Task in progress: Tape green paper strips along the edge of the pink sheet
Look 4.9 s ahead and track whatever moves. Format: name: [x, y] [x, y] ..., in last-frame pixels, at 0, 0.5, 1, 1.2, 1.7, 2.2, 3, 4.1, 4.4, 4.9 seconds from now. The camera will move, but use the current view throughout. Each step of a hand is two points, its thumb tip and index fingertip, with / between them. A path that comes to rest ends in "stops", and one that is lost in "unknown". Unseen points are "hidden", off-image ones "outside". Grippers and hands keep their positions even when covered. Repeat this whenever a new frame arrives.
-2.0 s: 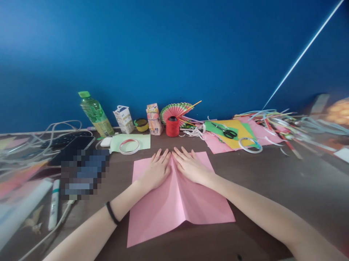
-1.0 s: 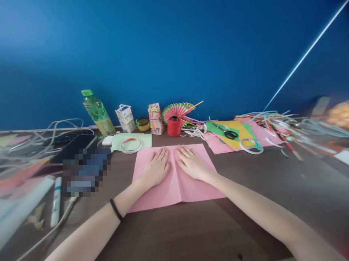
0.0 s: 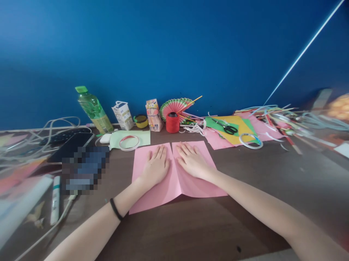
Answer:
pink paper sheet: [172, 175] [167, 177] [155, 176] [154, 176] [154, 172] [153, 171] [154, 171] [164, 167] [168, 163] [167, 163]
pink paper half sheet: hidden hidden [199, 169] [199, 169] [199, 166] [197, 164] [198, 163] [249, 133] [246, 134] [246, 134]
green paper sheet: [214, 124] [214, 124] [214, 124] [214, 124] [214, 124] [214, 124] [214, 124] [214, 124] [211, 122] [209, 120]
right hand: [161, 156]/[159, 145] [162, 156]/[159, 145] [164, 155]/[161, 144] [164, 155]/[161, 145] [162, 157]/[164, 144] [161, 159]/[162, 143] [163, 158]/[161, 145] [211, 131]/[209, 129] [197, 129]/[194, 126] [195, 123]/[193, 125]

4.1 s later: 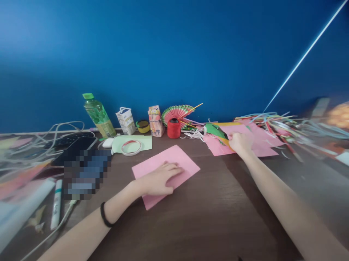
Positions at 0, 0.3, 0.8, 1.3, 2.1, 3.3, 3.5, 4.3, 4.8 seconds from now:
green paper sheet: [215, 130] [211, 128] [209, 126] [205, 119] [167, 155] [155, 142] [149, 137] stops
black-handled scissors: [228, 136] [228, 136] [228, 136] [228, 136] [213, 139] [208, 142] [198, 146] [188, 148] [186, 147]
left hand: [154, 187]/[167, 170] [159, 190]/[171, 177] [159, 189]/[171, 177] [158, 168]/[163, 162] [145, 152]/[147, 150] [132, 145]/[131, 137] [124, 141]/[124, 131] stops
right hand: [211, 137]/[210, 136] [198, 135]/[195, 132] [196, 129]/[194, 131] [203, 111]/[199, 111] [194, 136]/[191, 133] [184, 146]/[183, 141] [178, 154]/[174, 149] [169, 152]/[164, 149] [169, 153]/[162, 148]

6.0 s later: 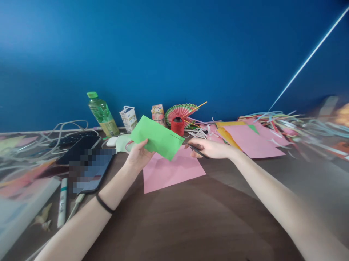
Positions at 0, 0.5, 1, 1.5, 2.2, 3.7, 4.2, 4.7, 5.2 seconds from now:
green paper sheet: [158, 138] [158, 138] [158, 138] [157, 137] [157, 136] [165, 143] stops
left hand: [130, 140]/[130, 130] [130, 140]/[130, 130] [130, 140]/[131, 130] [130, 139]/[129, 129] [130, 139]/[128, 128] [141, 144]/[140, 137] stops
right hand: [174, 152]/[163, 144] [175, 151]/[163, 144] [174, 149]/[168, 148] [173, 152]/[170, 149] [172, 153]/[167, 149] [170, 153]/[170, 153] stops

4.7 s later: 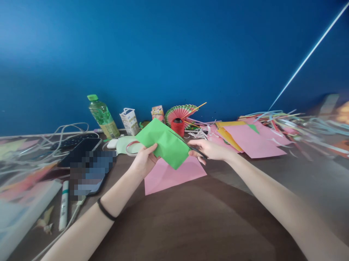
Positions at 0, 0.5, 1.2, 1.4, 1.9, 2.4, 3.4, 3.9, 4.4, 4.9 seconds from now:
green paper sheet: [164, 143] [164, 143] [171, 147] [171, 148] [171, 148] [171, 148] [172, 153] stops
left hand: [140, 144]/[140, 136] [140, 144]/[139, 137] [148, 150]/[149, 140] [149, 150]/[149, 140] [149, 151]/[150, 141] [148, 151]/[149, 140] [144, 145]/[144, 141] [148, 147]/[149, 143] stops
right hand: [169, 154]/[173, 153] [169, 155]/[171, 153] [169, 150]/[166, 151] [169, 150]/[164, 151] [168, 148]/[166, 151] stops

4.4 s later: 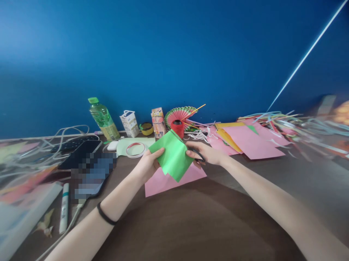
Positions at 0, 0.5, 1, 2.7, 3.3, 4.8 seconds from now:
green paper sheet: [172, 154] [172, 155] [172, 156] [177, 149] [161, 142] [165, 148]
black-handled scissors: [187, 146] [186, 147] [186, 147] [195, 140] [184, 148] [183, 148]
left hand: [148, 148]/[149, 144] [148, 148]/[149, 143] [148, 149]/[148, 145] [147, 147]/[148, 139] [139, 144]/[139, 140] [143, 146]/[144, 143]
right hand: [167, 152]/[166, 154] [167, 152]/[167, 154] [166, 155]/[169, 155] [166, 146]/[168, 142] [159, 155]/[157, 152] [160, 156]/[164, 157]

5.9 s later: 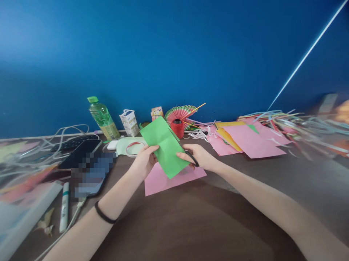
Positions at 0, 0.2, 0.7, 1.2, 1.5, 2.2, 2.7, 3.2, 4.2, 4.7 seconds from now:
green paper sheet: [165, 146] [165, 147] [165, 146] [165, 146] [156, 143] [163, 158] [163, 159] [163, 159] [157, 152] [157, 153]
black-handled scissors: [182, 147] [182, 147] [182, 147] [182, 147] [187, 154] [189, 158] [188, 158] [188, 158] [196, 143] [200, 144]
left hand: [142, 146]/[144, 141] [143, 146]/[144, 141] [143, 146]/[144, 142] [142, 146]/[144, 142] [134, 141]/[135, 137] [145, 150]/[144, 145] [146, 151]/[145, 143] [146, 151]/[144, 142] [139, 145]/[138, 145] [139, 146]/[139, 146]
right hand: [159, 155]/[167, 157] [159, 156]/[168, 157] [159, 156]/[169, 157] [159, 156]/[170, 157] [163, 161]/[168, 162] [169, 166]/[173, 167] [168, 167]/[173, 168] [169, 168]/[174, 168] [172, 150]/[177, 149] [182, 150]/[178, 139]

